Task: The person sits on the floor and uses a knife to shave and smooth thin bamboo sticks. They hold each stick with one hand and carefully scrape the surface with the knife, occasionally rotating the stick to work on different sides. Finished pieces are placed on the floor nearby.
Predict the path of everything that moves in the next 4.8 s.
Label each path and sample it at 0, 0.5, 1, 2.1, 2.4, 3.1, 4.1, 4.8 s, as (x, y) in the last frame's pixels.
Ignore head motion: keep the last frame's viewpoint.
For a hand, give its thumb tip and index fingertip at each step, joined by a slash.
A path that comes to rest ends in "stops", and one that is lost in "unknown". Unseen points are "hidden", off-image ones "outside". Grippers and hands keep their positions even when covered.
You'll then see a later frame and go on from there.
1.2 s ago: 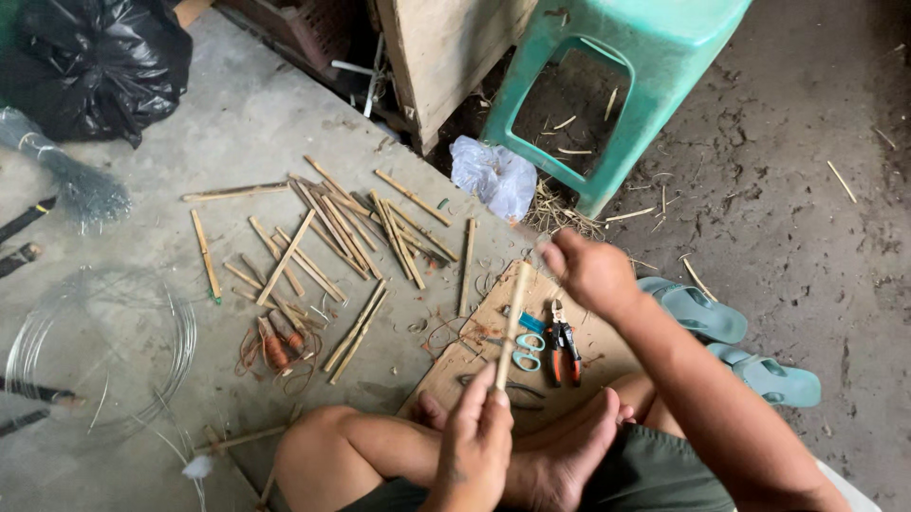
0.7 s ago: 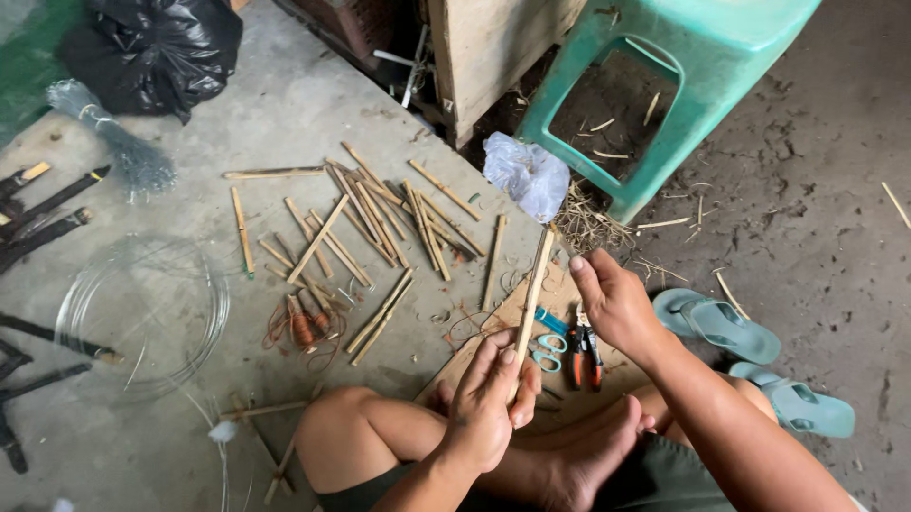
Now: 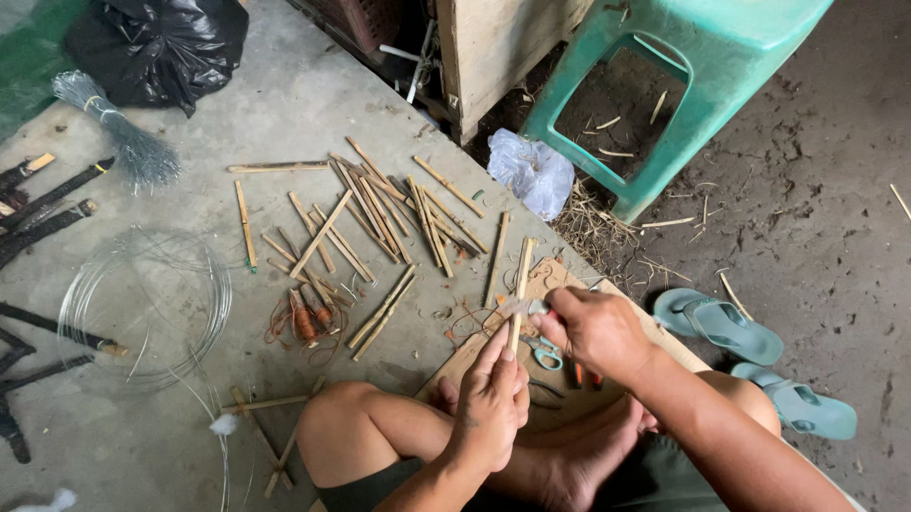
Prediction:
thin bamboo stick: (518, 302) (534, 311) (508, 298) (508, 298) (524, 313) (506, 295) (538, 328) (551, 336)
red-handled knife: (548, 309) (568, 252) (536, 344) (536, 333) (574, 270) (529, 327) (583, 280) (610, 266)
left hand: (511, 351)/(520, 323) (517, 366)/(530, 335) (451, 330)/(517, 333) (500, 350)/(515, 341) (517, 374)/(529, 348) (493, 343)/(504, 322) (520, 378)/(517, 383) (521, 397)/(520, 406)
right hand: (536, 316)/(562, 310) (564, 247)/(582, 250) (526, 357)/(546, 347) (526, 346)/(550, 338) (564, 266)/(582, 269) (527, 339)/(545, 329) (556, 283)/(554, 286) (582, 267)/(580, 270)

